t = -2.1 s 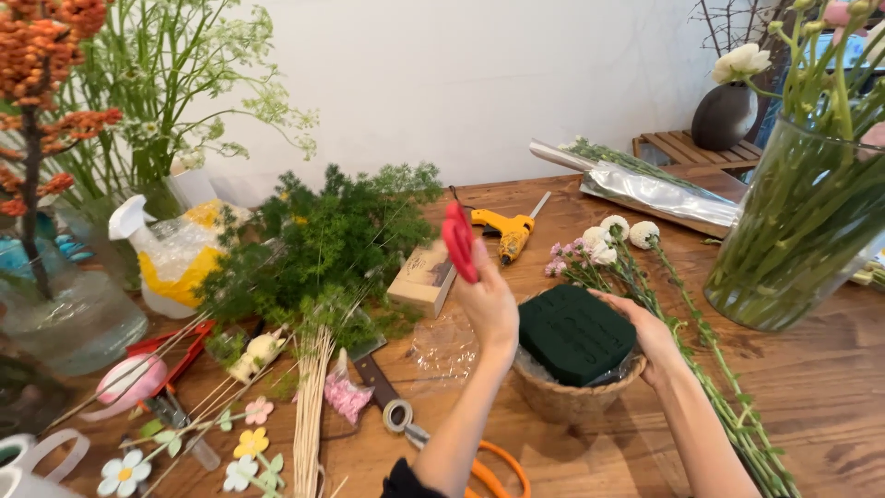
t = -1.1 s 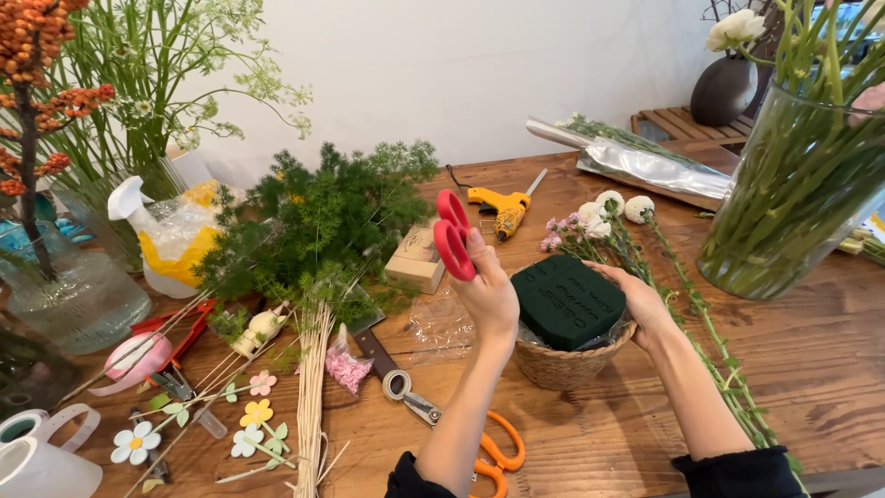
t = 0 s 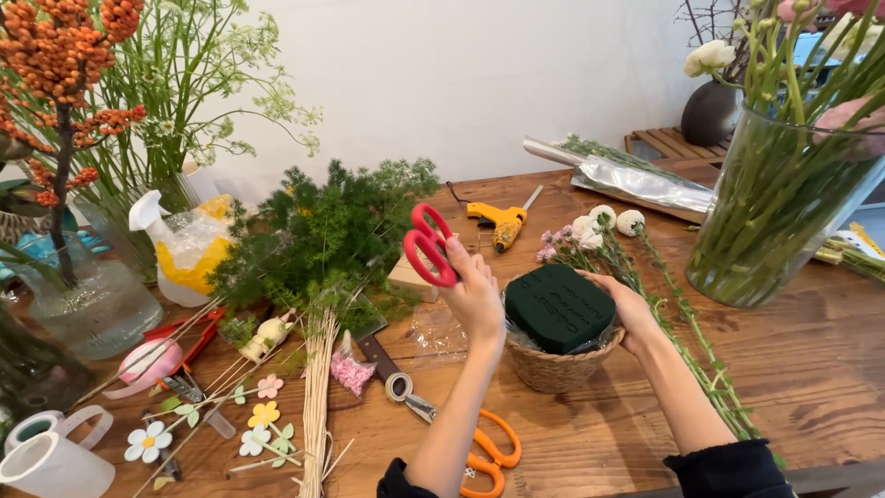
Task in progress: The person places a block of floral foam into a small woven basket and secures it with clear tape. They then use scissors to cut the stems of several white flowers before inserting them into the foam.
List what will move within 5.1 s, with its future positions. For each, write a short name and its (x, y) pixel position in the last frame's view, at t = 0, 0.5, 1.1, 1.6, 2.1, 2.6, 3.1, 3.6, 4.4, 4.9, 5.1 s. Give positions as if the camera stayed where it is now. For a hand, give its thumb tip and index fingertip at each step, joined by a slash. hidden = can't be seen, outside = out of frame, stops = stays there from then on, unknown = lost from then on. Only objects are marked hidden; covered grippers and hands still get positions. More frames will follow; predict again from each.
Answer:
red-handled scissors: (448, 268) (471, 268) (453, 248) (466, 265) (484, 276) (406, 273) (392, 291) (392, 291) (436, 329) (431, 339) (431, 339)
woven basket with floral foam: (559, 336) (562, 333) (559, 335) (562, 338) (568, 335) (545, 352) (543, 354) (546, 357) (547, 353) stops
left hand: (451, 238)/(482, 273) (481, 249)/(498, 274) (457, 222)/(485, 259) (471, 247)/(498, 276) (491, 257)/(513, 275) (416, 275)/(415, 290) (417, 289)/(411, 283) (418, 274)/(421, 268) (459, 318)/(433, 295) (467, 291)/(504, 287) (466, 292)/(507, 286)
right hand: (593, 276)/(578, 273) (583, 273)/(575, 275) (587, 274)/(579, 278) (590, 276)/(580, 278) (590, 274)/(580, 278) (620, 328)/(603, 312) (599, 322)/(592, 296) (599, 344)/(598, 304) (604, 361)/(627, 311) (561, 387)/(601, 301) (558, 380)/(603, 303)

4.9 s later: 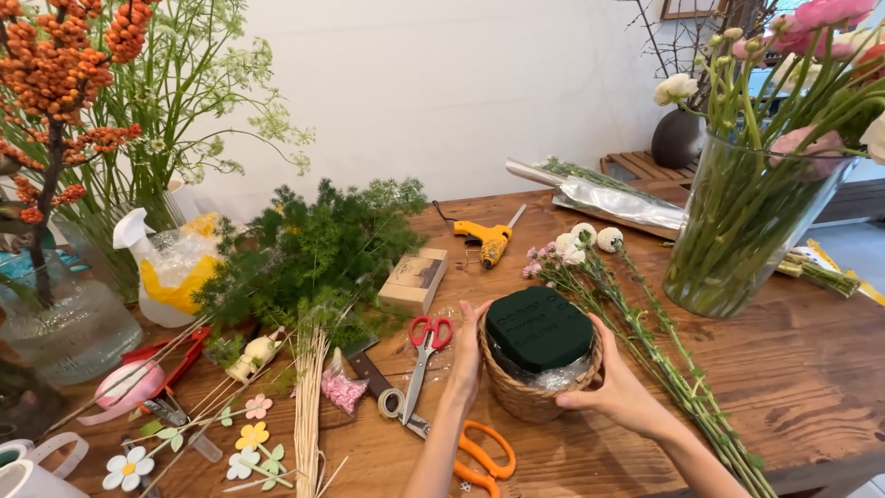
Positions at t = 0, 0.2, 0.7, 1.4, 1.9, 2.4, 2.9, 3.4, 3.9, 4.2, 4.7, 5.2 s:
left hand: (463, 304)/(497, 300) (462, 305)/(500, 299) (479, 345)/(476, 292) (537, 392)/(480, 309) (505, 374)/(469, 309) (482, 343)/(488, 338) (546, 396)/(548, 389) (559, 385)/(555, 385) (556, 383)/(551, 400) (559, 387)/(552, 398) (465, 330)/(470, 315) (504, 356)/(472, 334)
right hand: (556, 396)/(590, 312) (553, 389)/(592, 314) (571, 398)/(608, 315) (554, 383)/(569, 298) (574, 370)/(577, 301) (593, 336)/(580, 318) (590, 372)/(593, 350) (568, 395)/(572, 366) (570, 384)/(580, 377) (570, 392)/(577, 374) (570, 383)/(592, 356) (621, 326)/(600, 305)

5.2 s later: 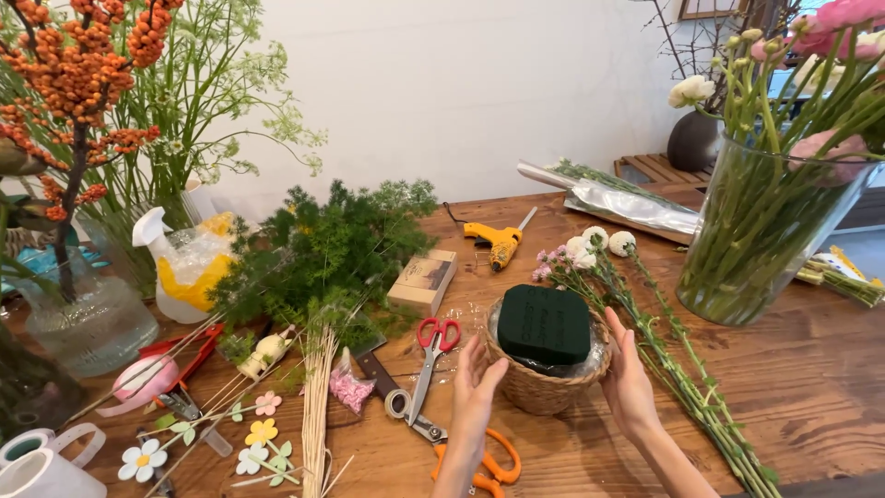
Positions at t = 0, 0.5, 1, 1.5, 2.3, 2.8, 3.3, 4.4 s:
left hand: (507, 356)/(477, 334) (524, 358)/(478, 321) (522, 354)/(479, 321) (488, 294)/(514, 292) (494, 297)/(496, 291) (517, 299)/(494, 282) (467, 283)/(453, 280) (465, 305)/(480, 298)
right hand: (627, 330)/(607, 308) (629, 316)/(588, 300) (628, 310)/(603, 296) (557, 384)/(603, 305) (570, 382)/(604, 318) (546, 290)/(555, 285) (624, 291)/(593, 305) (611, 331)/(589, 315)

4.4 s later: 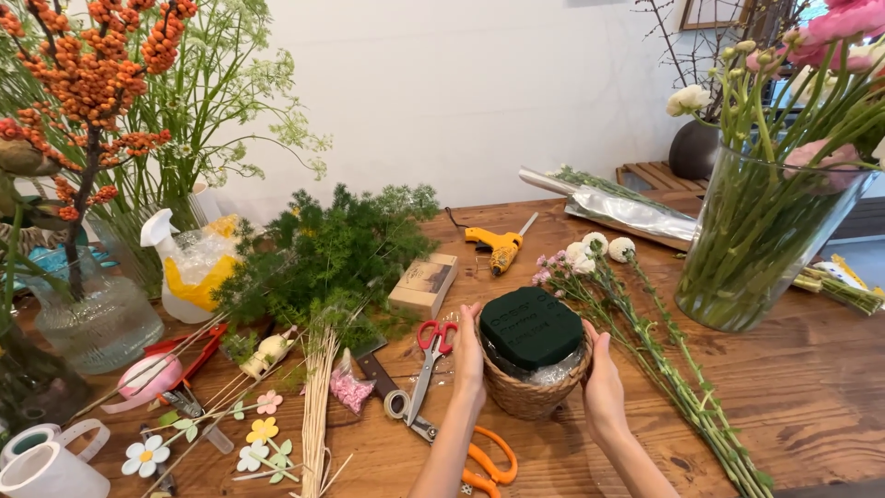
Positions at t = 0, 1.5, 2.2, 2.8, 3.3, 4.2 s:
woven basket with floral foam: (532, 357) (531, 353) (531, 348) (532, 349) (529, 349) (517, 345)
left hand: (463, 307)/(479, 300) (458, 300)/(474, 295) (468, 311)/(470, 301) (473, 319)/(475, 303) (468, 316)/(467, 304) (468, 352)/(462, 336)
right hand: (606, 333)/(586, 318) (626, 326)/(595, 305) (592, 317)/(576, 301) (582, 310)/(567, 296) (597, 307)/(578, 296) (610, 299)/(575, 299)

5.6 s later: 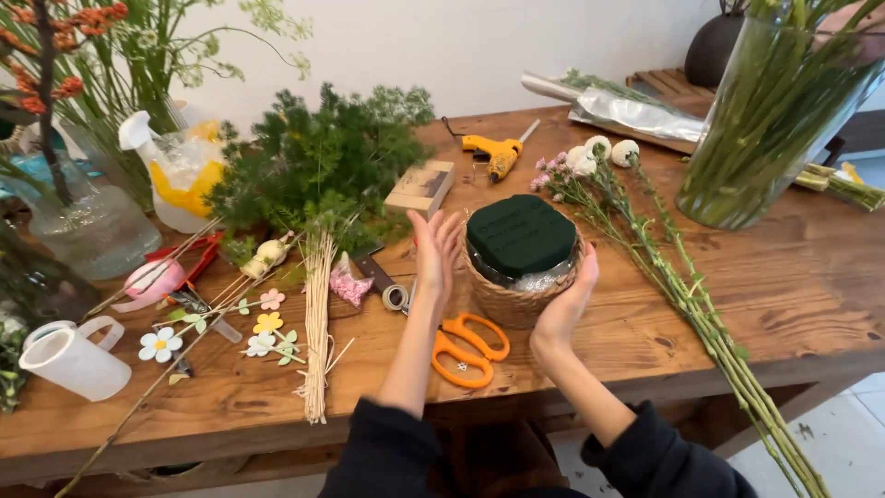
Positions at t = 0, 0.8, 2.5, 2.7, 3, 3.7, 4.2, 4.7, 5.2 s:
woven basket with floral foam: (521, 264) (517, 226) stops
orange-handled shears: (458, 342) (458, 342) (458, 342) (458, 342) (458, 342) (461, 335) (751, 265) (693, 271) (707, 249)
bunch of white pompom flowers: (661, 249) (661, 249) (661, 249) (661, 249) (661, 249) (661, 249) (661, 249) (661, 249) (669, 224)
left hand: (419, 217)/(441, 208) (465, 210)/(452, 202) (310, 176)/(312, 175) (383, 153)/(387, 156) (407, 199)/(409, 205) (415, 252)/(409, 242) (647, 226)/(659, 227) (632, 250)/(607, 215) (617, 239)/(610, 230)
right hand: (594, 260)/(589, 242) (575, 168)/(551, 184) unknown

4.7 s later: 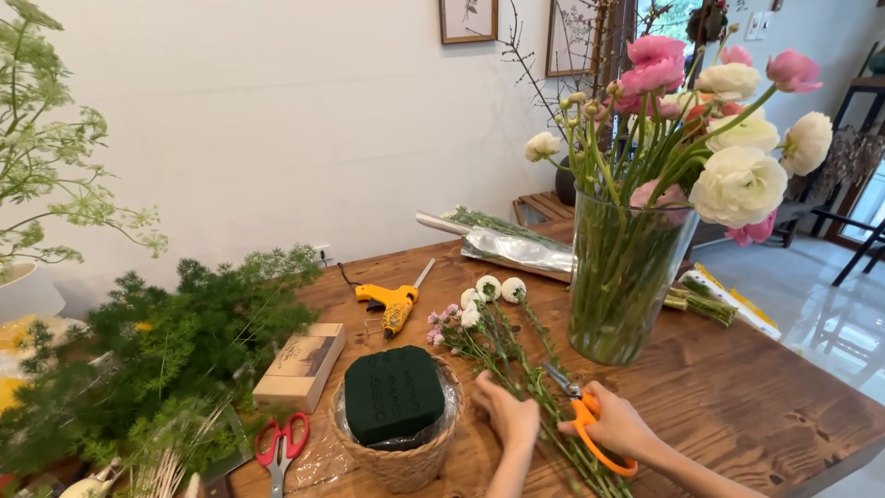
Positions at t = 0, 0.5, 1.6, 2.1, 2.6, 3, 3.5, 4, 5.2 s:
orange-handled shears: (590, 419) (596, 394) (629, 346) outside outside outside outside (594, 494) (575, 443)
bunch of white pompom flowers: (541, 371) (560, 365) (375, 339) (234, 449) (294, 470) outside outside outside outside
left hand: (525, 412)/(495, 375) (511, 397)/(504, 385) (455, 333)/(485, 325) (284, 429)/(311, 421) (355, 450)/(378, 442) (360, 491)/(388, 478) outside/(410, 497) outside outside
right hand: (557, 425)/(592, 410) (582, 394)/(591, 388) (603, 383)/(606, 337) outside (560, 469)/outside (574, 460)/outside outside (555, 497)/outside (561, 471)/(561, 426)

